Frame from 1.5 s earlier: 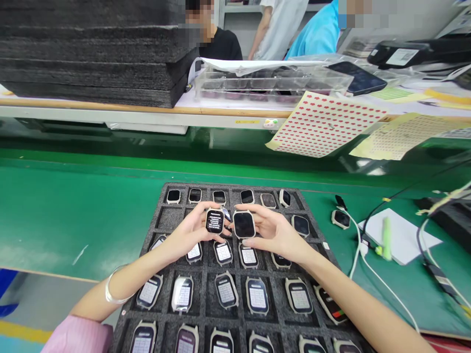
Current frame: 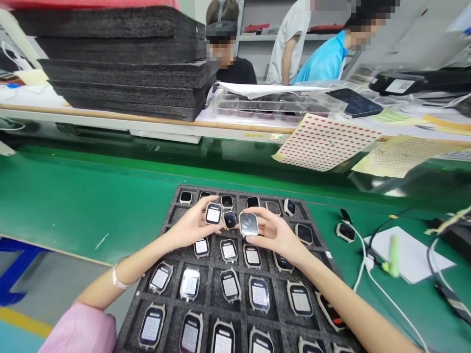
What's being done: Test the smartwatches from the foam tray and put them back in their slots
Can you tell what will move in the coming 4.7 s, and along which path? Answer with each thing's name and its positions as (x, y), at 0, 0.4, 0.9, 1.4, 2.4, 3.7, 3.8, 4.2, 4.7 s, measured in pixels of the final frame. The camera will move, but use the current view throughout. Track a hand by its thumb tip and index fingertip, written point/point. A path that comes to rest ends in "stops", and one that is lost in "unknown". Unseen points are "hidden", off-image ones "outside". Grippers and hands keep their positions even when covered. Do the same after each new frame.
silver smartwatch: (213, 213) (183, 214) (180, 217) stops
silver smartwatch with yellow battery: (249, 224) (245, 227) (236, 258) (220, 273) (220, 282) (219, 281) (219, 281) (219, 281) (220, 277)
left hand: (222, 227)/(220, 199) (191, 222)/(189, 204) (240, 257)/(241, 248) (215, 275)/(228, 247) (213, 282)/(232, 277) (220, 290)/(231, 269) (220, 290)/(232, 266) (221, 292)/(232, 262) (222, 284)/(234, 261)
right hand: (248, 238)/(245, 213) (243, 240)/(240, 215) (244, 263)/(216, 237) (231, 294)/(218, 261) (223, 272)/(220, 276) (220, 279)/(212, 269) (222, 278)/(211, 269) (216, 280)/(211, 269) (219, 272)/(213, 264)

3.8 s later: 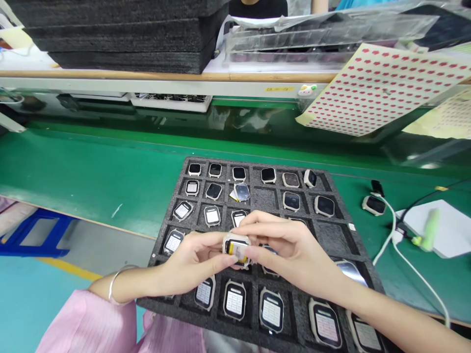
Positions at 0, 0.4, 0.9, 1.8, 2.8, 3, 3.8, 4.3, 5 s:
silver smartwatch with yellow battery: (237, 250) (236, 250) (237, 246) (236, 237) (234, 242) (235, 244) (235, 242) (234, 238) (233, 244)
left hand: (237, 259)/(250, 237) (239, 261)/(250, 233) (239, 253)/(251, 232) (233, 246)/(245, 215) (228, 245)/(243, 219) (229, 249)/(246, 222) (229, 254)/(238, 211) (227, 250)/(238, 213) (230, 254)/(242, 222)
right hand: (240, 247)/(228, 239) (235, 250)/(228, 239) (236, 242)/(229, 234) (245, 233)/(238, 231) (246, 247)/(231, 236) (248, 246)/(230, 239) (239, 253)/(239, 242) (246, 246)/(236, 242) (241, 239)/(235, 245)

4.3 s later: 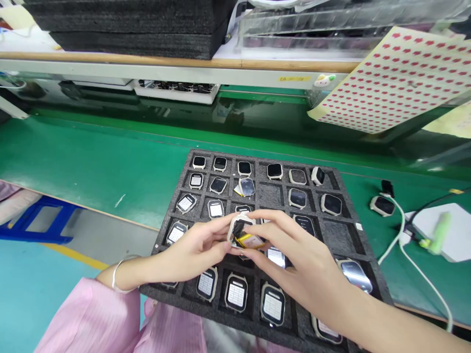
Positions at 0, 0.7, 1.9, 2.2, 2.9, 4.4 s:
silver smartwatch with yellow battery: (241, 232) (241, 239) (240, 238) (242, 242) (242, 251) (235, 254)
left hand: (234, 244)/(246, 207) (237, 249)/(250, 218) (237, 246)/(238, 199) (237, 252)/(236, 201) (239, 258)/(243, 208) (244, 258)/(247, 218)
right hand: (254, 242)/(244, 237) (250, 234)/(243, 240) (241, 233)/(236, 225) (244, 237)/(236, 226) (240, 245)/(242, 237) (239, 252)/(228, 240)

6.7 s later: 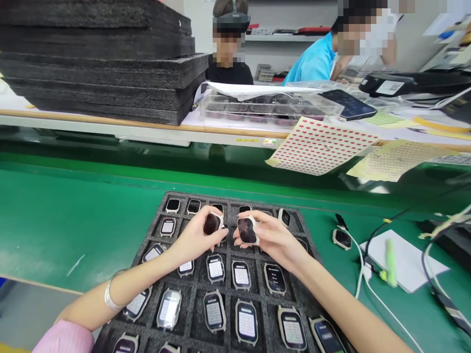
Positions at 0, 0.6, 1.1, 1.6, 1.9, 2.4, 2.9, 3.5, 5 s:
silver smartwatch with yellow battery: (247, 230) (245, 235) (246, 234) (246, 236) (246, 236) (246, 237) (248, 238) (245, 232) (246, 244)
silver smartwatch: (213, 225) (214, 233) (212, 233) (208, 229) (208, 229) (208, 229) (207, 231) (217, 232) (215, 237)
left hand: (228, 230)/(223, 217) (224, 240)/(224, 220) (219, 239)/(224, 222) (215, 234)/(220, 217) (216, 235)/(220, 218) (215, 236)/(220, 220) (214, 236)/(220, 219) (219, 235)/(224, 218) (224, 247)/(228, 229)
right hand: (253, 229)/(240, 215) (252, 234)/(236, 217) (252, 233)/(239, 218) (251, 236)/(239, 220) (251, 237)/(239, 221) (250, 236)/(238, 220) (253, 238)/(240, 221) (250, 233)/(238, 215) (250, 243)/(240, 228)

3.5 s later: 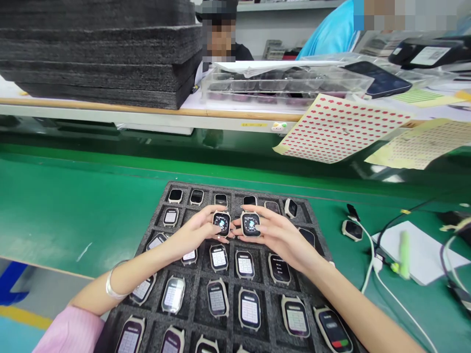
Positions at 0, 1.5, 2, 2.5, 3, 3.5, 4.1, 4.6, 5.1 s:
silver smartwatch with yellow battery: (251, 224) (253, 234) (252, 236) (251, 241) (252, 237) (254, 238) (255, 242) (252, 229) (255, 229)
silver smartwatch: (221, 224) (219, 228) (220, 232) (218, 234) (216, 230) (216, 231) (215, 231) (222, 226) (223, 227)
left hand: (223, 227)/(228, 209) (228, 239)/(232, 220) (226, 243)/(233, 224) (223, 244)/(233, 227) (224, 240)/(231, 222) (222, 240)/(229, 223) (220, 237)/(228, 221) (223, 230)/(230, 213) (224, 231)/(232, 215)
right hand: (256, 224)/(243, 206) (256, 236)/(245, 220) (255, 238)/(244, 222) (252, 246)/(242, 229) (255, 242)/(244, 224) (255, 242)/(246, 227) (256, 245)/(246, 229) (257, 225)/(244, 212) (254, 229)/(246, 212)

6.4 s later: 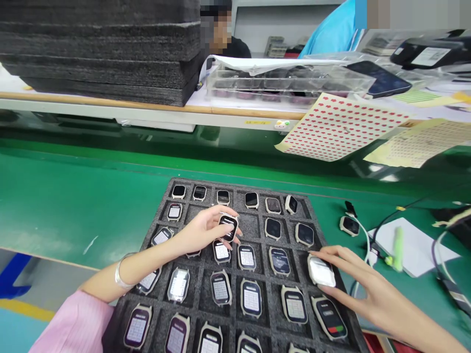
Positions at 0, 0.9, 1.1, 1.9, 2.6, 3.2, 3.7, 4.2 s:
silver smartwatch: (227, 227) (197, 215) (192, 213) stops
silver smartwatch: (305, 233) (313, 231) (308, 227) (266, 236) (269, 240) (273, 237) (263, 232) (261, 232)
silver smartwatch with yellow battery: hidden (224, 218) (227, 218) (236, 220) (236, 219) (239, 224) (239, 233) (240, 241)
left hand: (237, 225)/(237, 217) (214, 213)/(207, 207) (228, 218)/(224, 216) (239, 210)/(249, 207) (235, 216)/(244, 209) (235, 217)/(248, 214) (241, 229)/(255, 230) (248, 260)/(249, 245)
right hand: (319, 281)/(306, 255) (298, 228)/(296, 227) (293, 221)/(286, 208) (241, 233)/(242, 236) (247, 219)/(244, 231) (248, 230)/(246, 231) (241, 229)/(243, 231) (239, 242)/(244, 232)

